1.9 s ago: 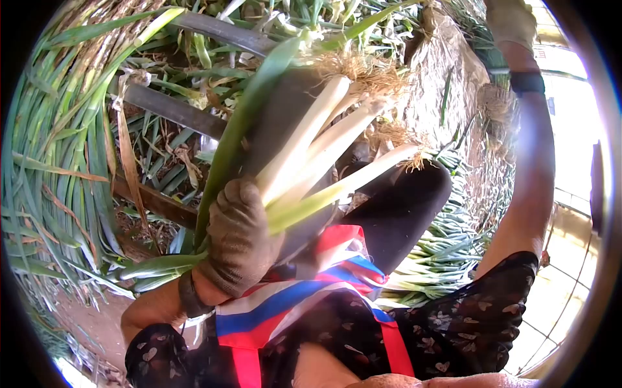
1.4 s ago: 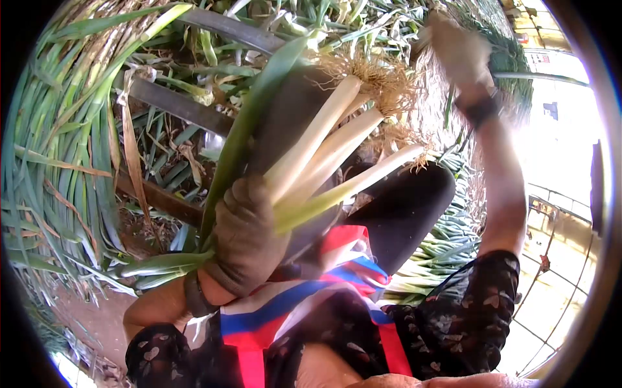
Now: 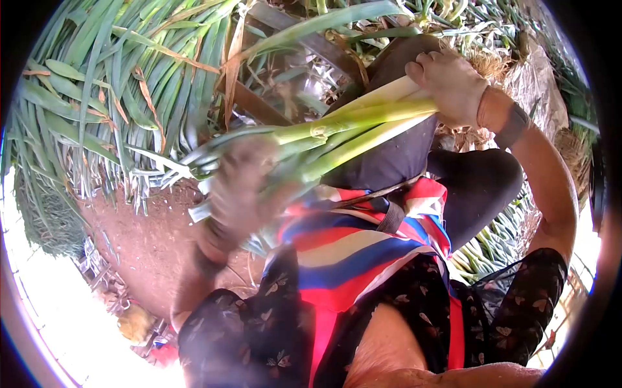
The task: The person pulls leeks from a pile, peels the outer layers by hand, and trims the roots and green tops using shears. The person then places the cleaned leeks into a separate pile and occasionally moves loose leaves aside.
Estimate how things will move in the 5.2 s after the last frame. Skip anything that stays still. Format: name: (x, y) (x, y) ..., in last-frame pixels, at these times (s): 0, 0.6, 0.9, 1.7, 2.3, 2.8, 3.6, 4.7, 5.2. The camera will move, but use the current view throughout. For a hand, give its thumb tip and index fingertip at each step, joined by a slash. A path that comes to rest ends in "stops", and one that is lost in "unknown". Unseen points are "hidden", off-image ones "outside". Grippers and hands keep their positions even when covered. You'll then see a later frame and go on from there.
bunch of peeled leeks: (330, 141) (395, 152) (385, 122) (426, 137) (412, 131) (406, 119) (404, 125) (438, 161) (462, 210)
dry brown leaf: hidden hidden hidden hidden (275, 57) outside hidden hidden hidden
left hand: (302, 186)/(289, 142) (398, 258)/(402, 198) (360, 237)/(359, 203) (376, 128)/(374, 87) (351, 95)/(358, 80) (488, 40)/(499, 40) (345, 113)/(346, 94) (432, 235)/(434, 236) (447, 236)/(448, 232)
right hand: (443, 97)/(420, 69) (568, 108)/(559, 63) (506, 168)/(506, 137) (470, 158)/(485, 124) (465, 141)/(476, 123) (460, 136)/(473, 123) (458, 133)/(473, 121) (471, 209)/(473, 176) (464, 249)/(476, 225)

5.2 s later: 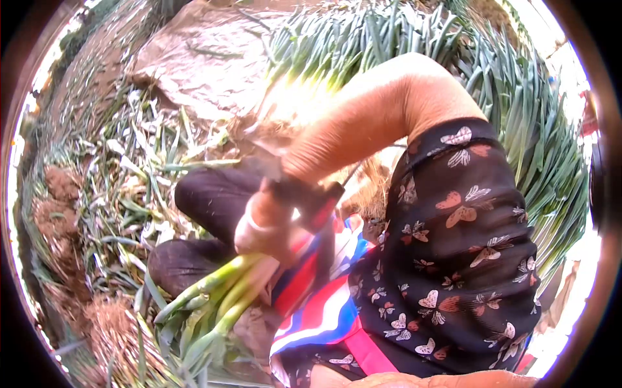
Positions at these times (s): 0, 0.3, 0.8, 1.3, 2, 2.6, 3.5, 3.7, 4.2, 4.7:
bunch of peeled leeks: (224, 296) (234, 261) (459, 77) (434, 87) (414, 101) (419, 87) hidden hidden hidden hidden
long leek with roots: hidden hidden hidden hidden hidden hidden hidden hidden (175, 369) (185, 338)
long green leaf: hidden hidden outside (404, 28) (367, 71) (365, 70) hidden hidden hidden hidden
left hand: (258, 286)/(260, 276) (257, 263)/(254, 246) (410, 159)/(411, 148) (263, 230)/(265, 223) (203, 333)/(204, 329) (229, 323)/(224, 324) (224, 363)/(218, 373) (215, 365)/(198, 385) (196, 376)/(189, 380) (204, 338)/(192, 352)
right hand: (272, 253)/(250, 236) (341, 262)/(313, 233) (438, 125)/(442, 114) (410, 130)/(418, 132) (360, 165)/(362, 152) (405, 70)/(404, 67) (122, 95)/(116, 96) (176, 228)/(163, 229) (260, 234)/(260, 230) (150, 300)/(144, 305)

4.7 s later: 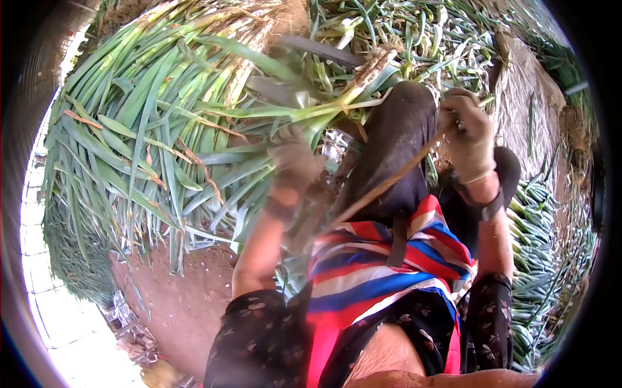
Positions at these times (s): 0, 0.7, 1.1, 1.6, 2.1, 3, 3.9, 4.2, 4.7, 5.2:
metal air gun with hose: (462, 116) (347, 162) (339, 176) (332, 172) (321, 161) (359, 105) (340, 127) (327, 145) (323, 160) (337, 139)
long leek with roots: (316, 114) (334, 127) (334, 127) (327, 89) (343, 92) (344, 105) (341, 72) (332, 86) (349, 86) (353, 89)
left hand: (322, 143)/(294, 122) (343, 220)/(349, 217) (288, 153)/(284, 141) (305, 103)/(290, 95) (312, 116)/(304, 112) (311, 146)/(304, 140) (313, 96)/(303, 90) (305, 110)/(293, 105) (320, 104)/(310, 101) (302, 120)/(310, 124)
right hand: (447, 115)/(446, 107) (327, 186)/(320, 167) (324, 199)/(326, 194) (326, 194)/(328, 186) (309, 181)/(312, 177) (340, 122)/(343, 124) (323, 150)/(323, 149) (310, 169)/(310, 168) (310, 187)/(313, 183) (324, 156)/(324, 153)

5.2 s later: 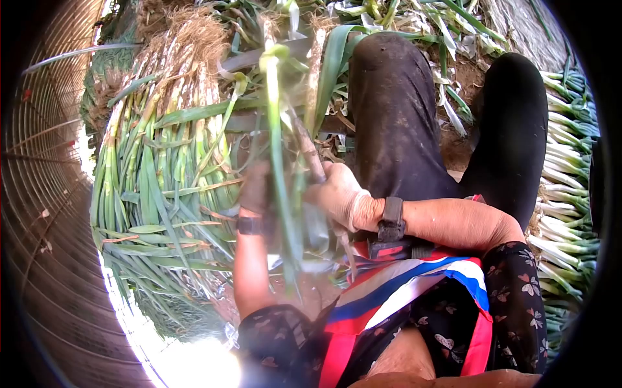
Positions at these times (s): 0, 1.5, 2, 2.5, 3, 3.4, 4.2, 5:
metal air gun with hose: (314, 163) (274, 83) (287, 201) (339, 61) (294, 184) (297, 168) (277, 193) (255, 122)
long leek with roots: (275, 131) (262, 160) (237, 134) (219, 129) (245, 136) (262, 161) (241, 179) (256, 189)
left hand: (275, 157)/(286, 154) (272, 189)/(271, 176) (250, 146)/(240, 150) (236, 140)/(227, 147) (259, 145)/(260, 146) (275, 181)/(273, 176) (250, 190)/(265, 190) (272, 211)/(275, 200)
right hand: (306, 193)/(309, 183) (273, 111)/(281, 117) (292, 235)/(294, 224) (317, 93)/(321, 90) (294, 208)/(306, 202) (295, 197)/(306, 188) (283, 219)/(296, 206) (257, 148)/(268, 147)

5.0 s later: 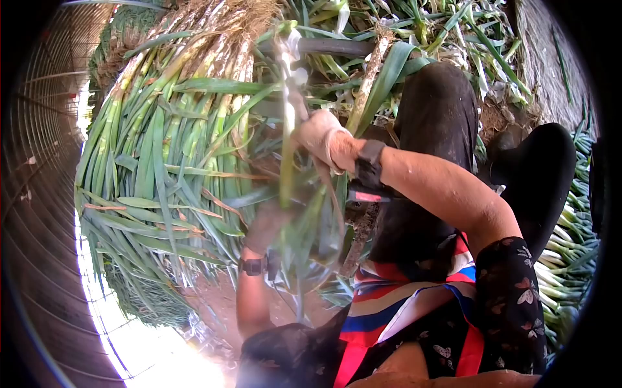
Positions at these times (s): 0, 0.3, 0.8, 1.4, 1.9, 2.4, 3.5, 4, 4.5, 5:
metal air gun with hose: (300, 112) (330, 153) (364, 190) (339, 181) (324, 174) (322, 175) (314, 160) (318, 177) (314, 159) (311, 159)
long leek with roots: (286, 184) (270, 175) (275, 180) stops
long leek with roots: (354, 121) (354, 121) (354, 121) (307, 111) (296, 109) (301, 126) (303, 165) (297, 174) (302, 187) (301, 188)
left hand: (293, 211)/(296, 199) (275, 187)/(264, 183) (338, 185)/(327, 169) (316, 128)/(291, 119) (292, 133)/(299, 140) (307, 170)/(298, 155) (322, 220)/(317, 212) (309, 227)/(314, 220) (320, 239)/(321, 226) (323, 239)/(324, 227)
right hand: (297, 139)/(306, 141) (315, 184)/(323, 175) (348, 225)/(352, 212) (333, 227)/(341, 212) (319, 211)/(326, 204) (313, 206)/(318, 200) (307, 198)/(312, 192) (317, 210)/(322, 199) (314, 195)/(321, 185) (312, 191)/(317, 180)

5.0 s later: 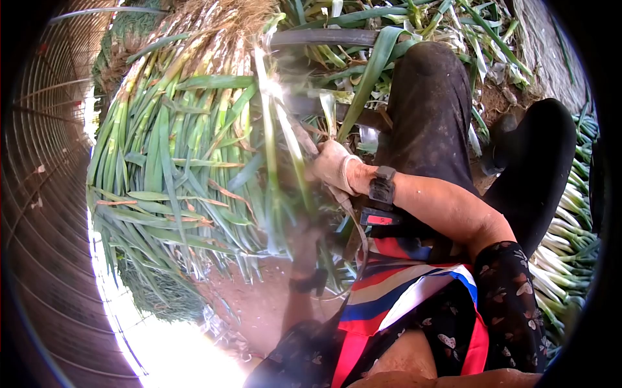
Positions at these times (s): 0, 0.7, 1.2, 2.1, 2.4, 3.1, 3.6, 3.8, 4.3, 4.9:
metal air gun with hose: (307, 144) (323, 163) (359, 160) (335, 147) (334, 154) (326, 180) (332, 158) (334, 170) (325, 182) (330, 176)
long leek with roots: (271, 170) (263, 149) (371, 155) (366, 146) stops
long leek with roots: (299, 173) (275, 148) (377, 137) (374, 143) stops
long leek with roots: hidden hidden hidden hidden (228, 112) (290, 105) (297, 117) (301, 142) (303, 178) (314, 181)
unpeeled leek with roots: hidden hidden hidden hidden (236, 97) (306, 105) (310, 101) stops
left hand: (323, 221)/(324, 210) (274, 160)/(255, 153) (387, 197)/(391, 174) (166, 125)/(157, 122) (247, 131)/(244, 133) (291, 130)/(280, 125) (303, 144)/(296, 140) (311, 174)/(301, 172) (324, 228)/(318, 224) (323, 236)/(339, 228)
right hand: (309, 175)/(315, 164) (320, 201)/(331, 192) (341, 196)/(340, 185) (328, 186)/(330, 182) (328, 195)/(324, 184) (320, 212)/(330, 203) (324, 195)/(332, 185) (327, 205)/(333, 196) (323, 211)/(331, 202) (327, 212)/(333, 199)

